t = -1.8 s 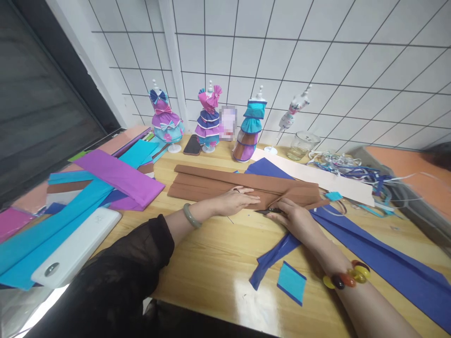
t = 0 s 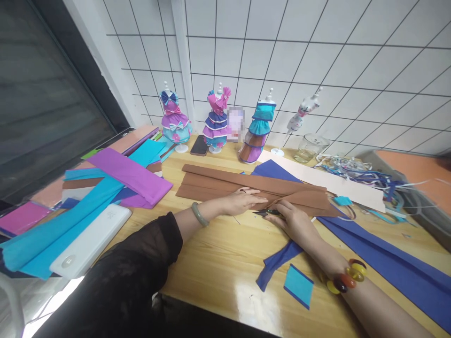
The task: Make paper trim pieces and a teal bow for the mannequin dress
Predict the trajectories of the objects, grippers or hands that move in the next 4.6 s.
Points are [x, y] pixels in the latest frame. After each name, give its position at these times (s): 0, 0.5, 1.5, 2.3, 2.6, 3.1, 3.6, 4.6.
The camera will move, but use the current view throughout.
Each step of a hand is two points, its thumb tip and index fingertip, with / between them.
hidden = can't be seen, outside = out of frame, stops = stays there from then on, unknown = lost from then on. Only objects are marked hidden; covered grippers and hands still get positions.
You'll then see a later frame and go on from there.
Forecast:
yellow and black thread snips: [265, 213] [261, 212] [262, 210] [256, 210] [254, 209] [254, 211] [250, 210] [250, 210]
left hand: [251, 203]/[267, 203] [253, 205]/[267, 202] [245, 206]/[250, 199] [244, 204]/[248, 201] [244, 205]/[248, 201] [244, 204]/[248, 201] [244, 204]/[249, 202] [231, 202]/[230, 198]
right hand: [267, 216]/[268, 211] [263, 215]/[263, 209] [263, 215]/[265, 211] [256, 213]/[259, 211] [254, 213]/[257, 210] [255, 214]/[258, 213] [250, 213]/[253, 211] [250, 212]/[252, 210]

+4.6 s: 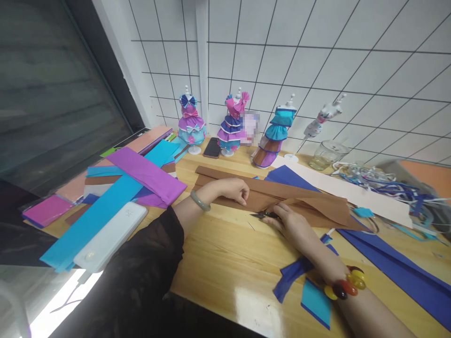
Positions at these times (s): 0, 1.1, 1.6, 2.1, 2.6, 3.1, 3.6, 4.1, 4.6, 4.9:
yellow and black thread snips: [264, 215] [268, 216] [278, 215] [270, 216] [264, 215] [262, 215] [261, 215] [258, 214] stops
left hand: [245, 206]/[244, 201] [246, 208]/[244, 202] [256, 210]/[243, 201] [254, 209]/[243, 201] [257, 210]/[243, 201] [257, 210]/[244, 201] [256, 209]/[244, 201] [255, 209]/[244, 201] [255, 209]/[244, 201] [247, 207]/[242, 201]
right hand: [266, 218]/[267, 216] [269, 219]/[271, 216] [276, 218]/[279, 216] [269, 220]/[273, 217] [264, 219]/[268, 216] [262, 218]/[265, 216] [262, 218]/[268, 219] [258, 218]/[262, 215] stops

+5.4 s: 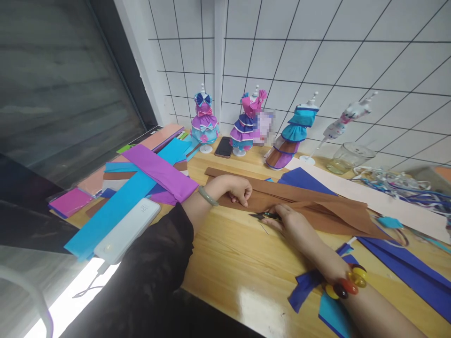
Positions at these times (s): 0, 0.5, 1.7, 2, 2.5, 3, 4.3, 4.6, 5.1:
yellow and black thread snips: [264, 216] [263, 216] [257, 215] [257, 215] [252, 214] [253, 214] [257, 218] [308, 224] [308, 215]
right hand: [265, 220]/[270, 218] [263, 219]/[270, 219] [256, 216]/[263, 215] [257, 217]/[264, 217] [254, 215]/[258, 215] [253, 214]/[258, 215] [258, 222]/[264, 220] [304, 230]/[301, 216] [328, 218]/[314, 210]

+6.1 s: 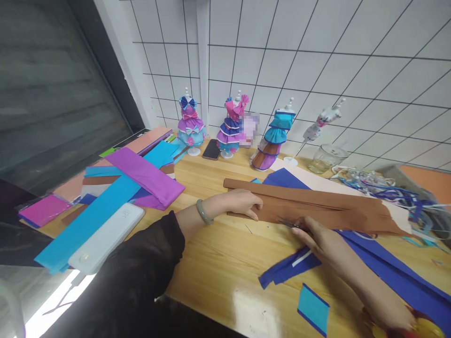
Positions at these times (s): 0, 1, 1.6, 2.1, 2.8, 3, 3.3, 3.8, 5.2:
yellow and black thread snips: [295, 224] [285, 227] [275, 225] [271, 223] [270, 222] [267, 221] [267, 222] [266, 222] [259, 221]
left hand: [257, 222]/[259, 212] [259, 218]/[260, 208] [259, 214]/[261, 208] [259, 214]/[261, 208] [259, 215]/[261, 208] [259, 216]/[261, 209] [259, 216]/[261, 209] [249, 217]/[253, 210] [243, 213]/[252, 211]
right hand: [293, 230]/[296, 231] [283, 231]/[288, 228] [275, 228]/[279, 224] [271, 226]/[276, 224] [270, 226]/[275, 224] [267, 225]/[271, 222] [267, 225]/[271, 223] [266, 226]/[271, 224] [259, 225]/[267, 224]

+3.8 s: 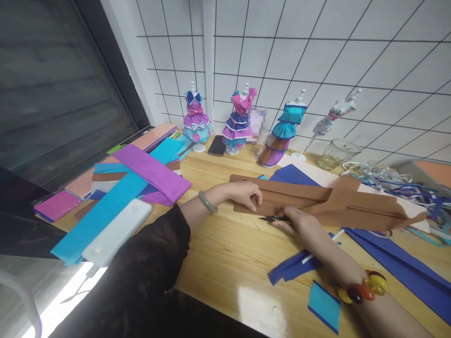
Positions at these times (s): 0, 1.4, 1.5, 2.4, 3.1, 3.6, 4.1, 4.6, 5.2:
yellow and black thread snips: [274, 219] [267, 218] [266, 218] [260, 217] [255, 217] [254, 216] [250, 216] [248, 215] [252, 234]
left hand: [256, 213]/[261, 207] [251, 210]/[259, 207] [251, 210]/[259, 207] [250, 210]/[260, 207] [250, 210]/[259, 208] [249, 210]/[259, 209] [248, 210]/[256, 211] [248, 209]/[256, 210] [255, 210]/[258, 204]
right hand: [275, 223]/[279, 220] [268, 222]/[276, 221] [266, 221]/[275, 221] [260, 220]/[266, 218] [254, 220]/[262, 218] [253, 219]/[260, 217] [249, 218]/[256, 216] [246, 219]/[254, 215] [250, 238]/[255, 231]

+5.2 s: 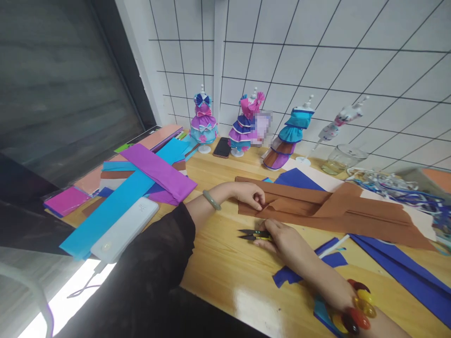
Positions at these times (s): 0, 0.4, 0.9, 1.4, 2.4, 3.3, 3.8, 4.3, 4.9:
wide brown paper sheet: [309, 200] [306, 203] [314, 201] [304, 203] [298, 204] [262, 166] [254, 171] stops
narrow brown paper strip: [331, 207] [331, 207] [337, 211] [341, 209] [336, 229] [322, 228] [331, 223] [322, 226] [322, 226]
left hand: [260, 211]/[263, 206] [271, 215]/[268, 203] [273, 213]/[267, 207] [265, 212]/[267, 203] [265, 189]/[267, 178] [220, 146]/[219, 144] [263, 180]/[266, 177] [262, 192]/[258, 193] [267, 195]/[260, 194]
right hand: [255, 240]/[260, 232] [273, 240]/[266, 231] [329, 222]/[322, 223] [373, 224]/[364, 222] [322, 240]/[315, 244] [329, 231]/[316, 227] [338, 225]/[326, 218] [324, 229]/[311, 222] [326, 229]/[312, 223]

